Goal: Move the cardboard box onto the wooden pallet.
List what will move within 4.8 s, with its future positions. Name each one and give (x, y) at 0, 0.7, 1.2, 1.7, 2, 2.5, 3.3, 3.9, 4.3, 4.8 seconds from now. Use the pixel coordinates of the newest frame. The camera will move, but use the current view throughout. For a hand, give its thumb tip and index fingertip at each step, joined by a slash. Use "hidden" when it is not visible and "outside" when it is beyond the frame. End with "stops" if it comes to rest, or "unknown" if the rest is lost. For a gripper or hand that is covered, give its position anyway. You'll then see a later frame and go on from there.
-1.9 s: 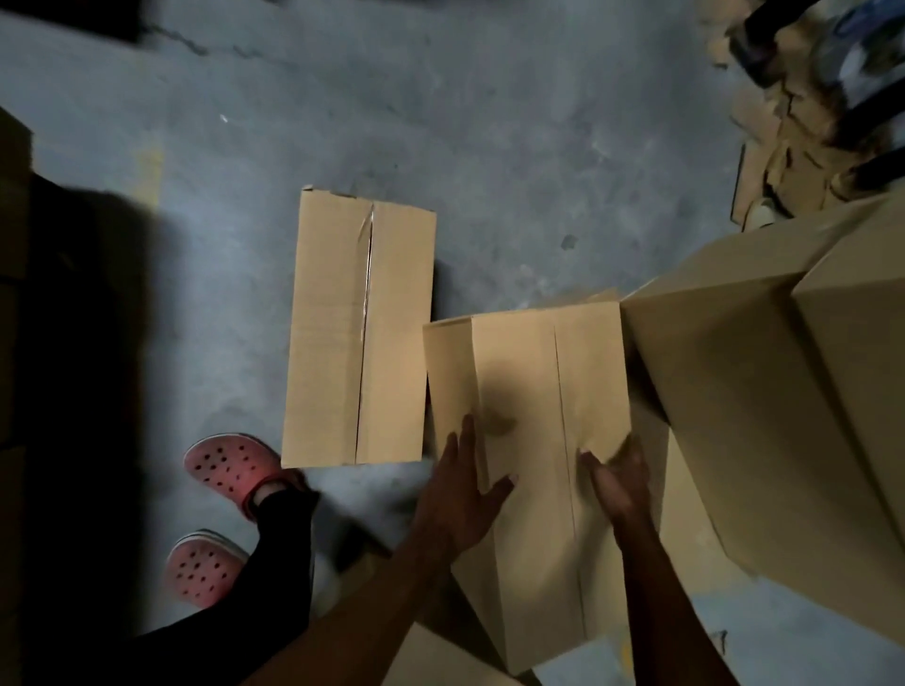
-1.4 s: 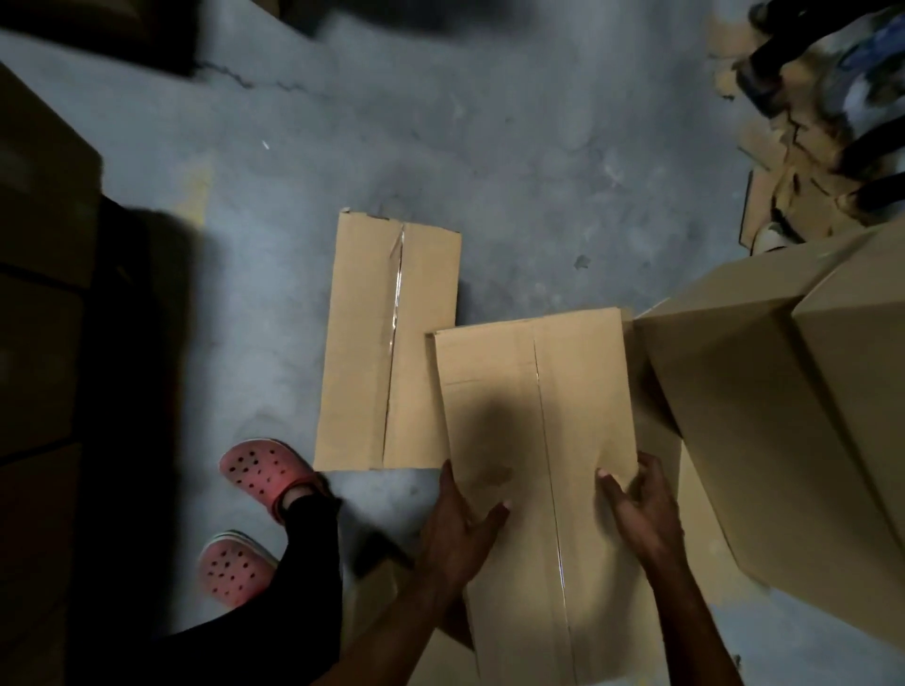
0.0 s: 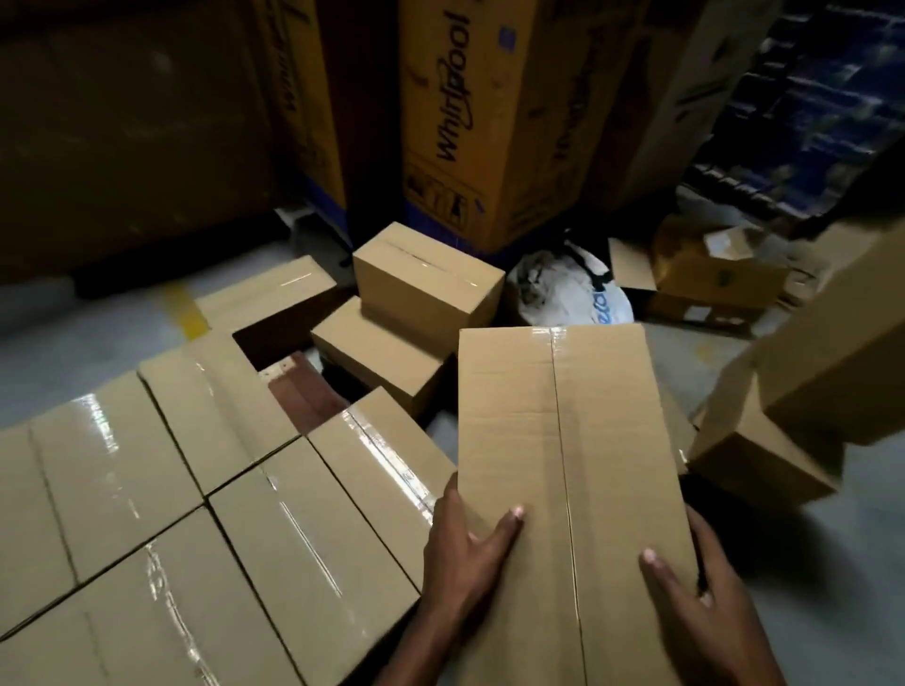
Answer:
taped cardboard box: (571, 545) (527, 378) (427, 325) (423, 257) (368, 218) (293, 246) (297, 331) (300, 341) stops
left hand: (522, 505)/(466, 465) (493, 360)/(421, 335) (410, 331)/(364, 301) (406, 257)/(361, 239) (353, 223)/(308, 202) (280, 254)/(245, 238) (284, 333)/(257, 326) (284, 343)/(259, 337) stops
right hand: (645, 536)/(673, 489) (561, 357)/(585, 323) (455, 315)/(472, 262) (445, 249)/(450, 204) (393, 214)/(399, 168) (316, 244)/(321, 210) (310, 320)/(313, 293) (317, 331)/(319, 305) stops

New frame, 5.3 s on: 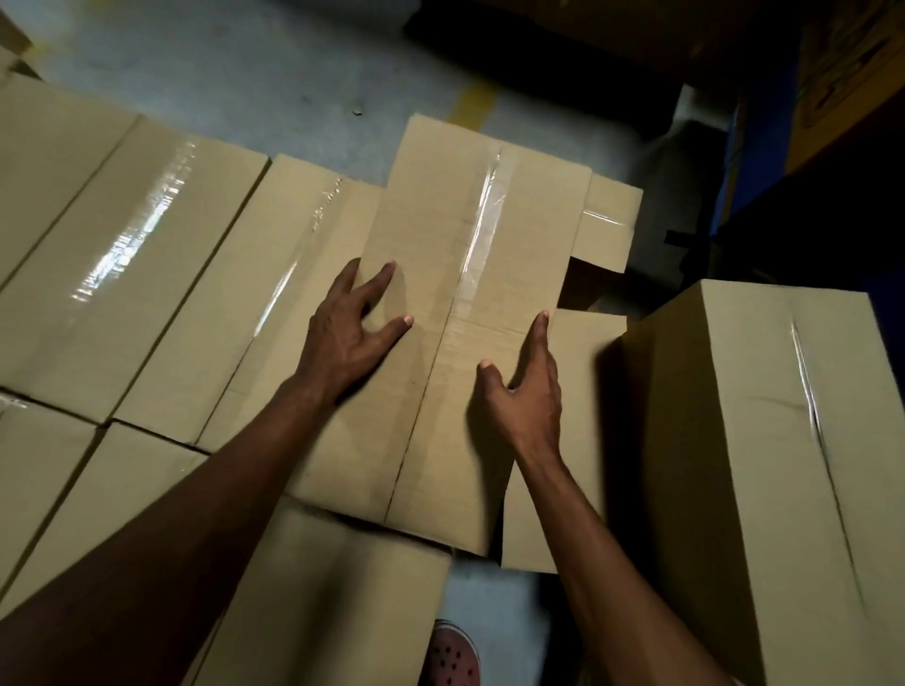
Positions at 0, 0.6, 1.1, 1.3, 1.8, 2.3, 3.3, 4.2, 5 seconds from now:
taped cardboard box: (448, 320) (498, 284) (505, 302) (524, 296) (445, 338) (428, 346) (449, 301) (427, 342) (429, 343)
left hand: (412, 316)/(391, 257) (445, 297)/(419, 215) (462, 303)/(437, 229) (481, 302)/(456, 233) (408, 326)/(395, 270) (398, 341)/(381, 294) (408, 298)/(387, 247) (398, 340)/(378, 293) (480, 304)/(467, 254)
right hand: (486, 359)/(554, 309) (543, 342)/(635, 279) (546, 350)/(628, 292) (563, 349)/(644, 295) (478, 366)/(541, 320) (459, 383)/(518, 334) (480, 355)/(545, 298) (459, 388)/(510, 330) (528, 292)/(541, 259)

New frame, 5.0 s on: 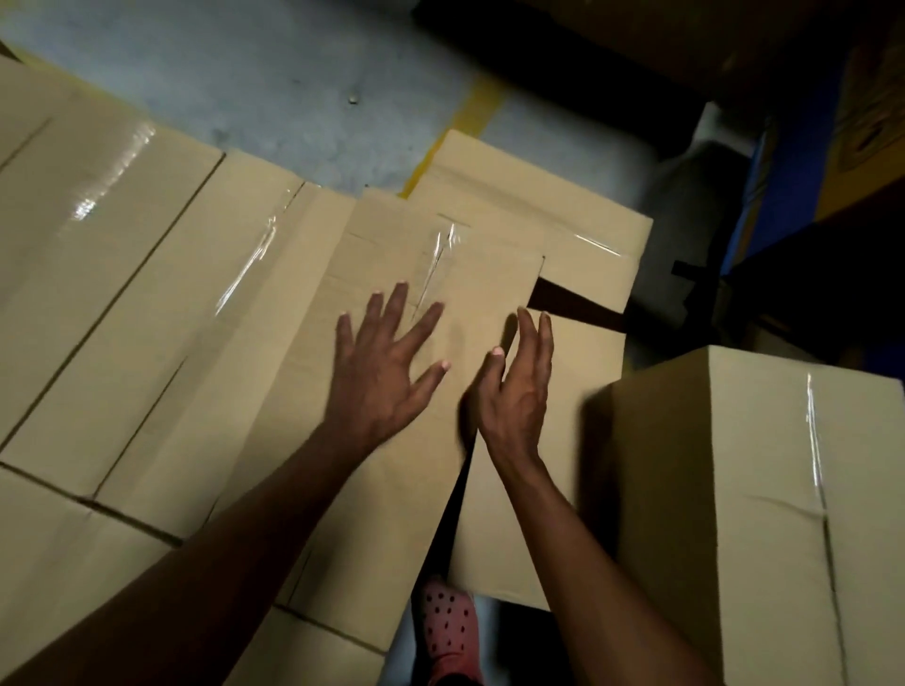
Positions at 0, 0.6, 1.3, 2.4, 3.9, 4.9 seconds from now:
taped cardboard box: (379, 403) (386, 376) (403, 365) (365, 408) (386, 412) (374, 428)
left hand: (445, 361)/(434, 299) (540, 286)/(544, 246) (542, 280)/(545, 237) (520, 274)/(517, 241) (387, 363)/(366, 322) (407, 529)/(389, 459)
right hand: (504, 349)/(523, 311) (552, 338)/(569, 309) (495, 357)/(526, 316) (500, 321)/(526, 305) (442, 402)/(503, 373) (415, 486)/(422, 427)

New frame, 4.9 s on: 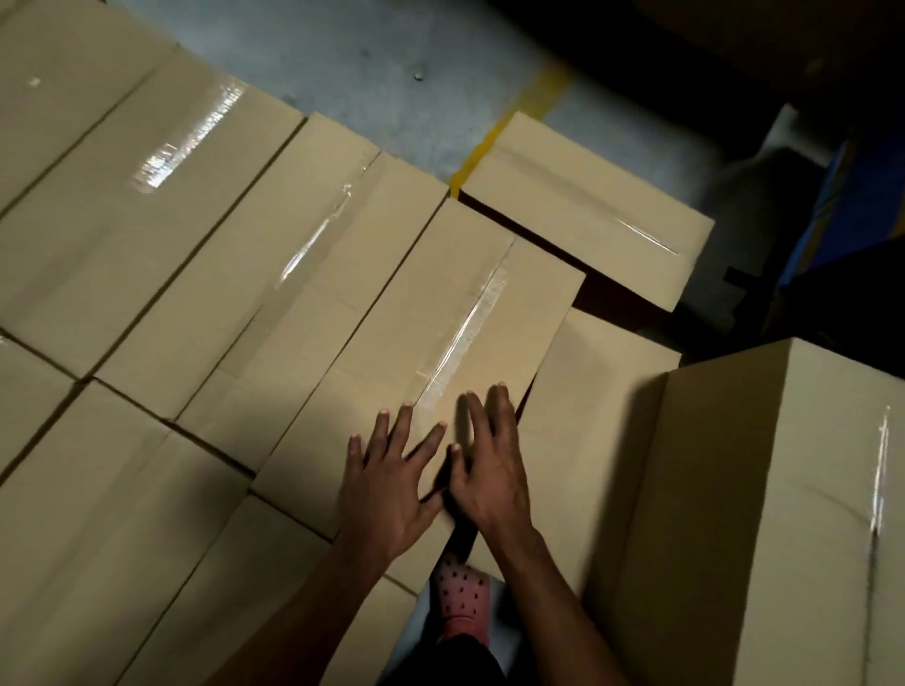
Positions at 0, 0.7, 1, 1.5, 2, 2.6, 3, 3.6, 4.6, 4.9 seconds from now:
taped cardboard box: (427, 389) (458, 359) stops
left hand: (448, 486)/(438, 420) (192, 589)/(162, 507) outside unknown
right hand: (460, 447)/(472, 394) (334, 490)/(348, 409) outside unknown

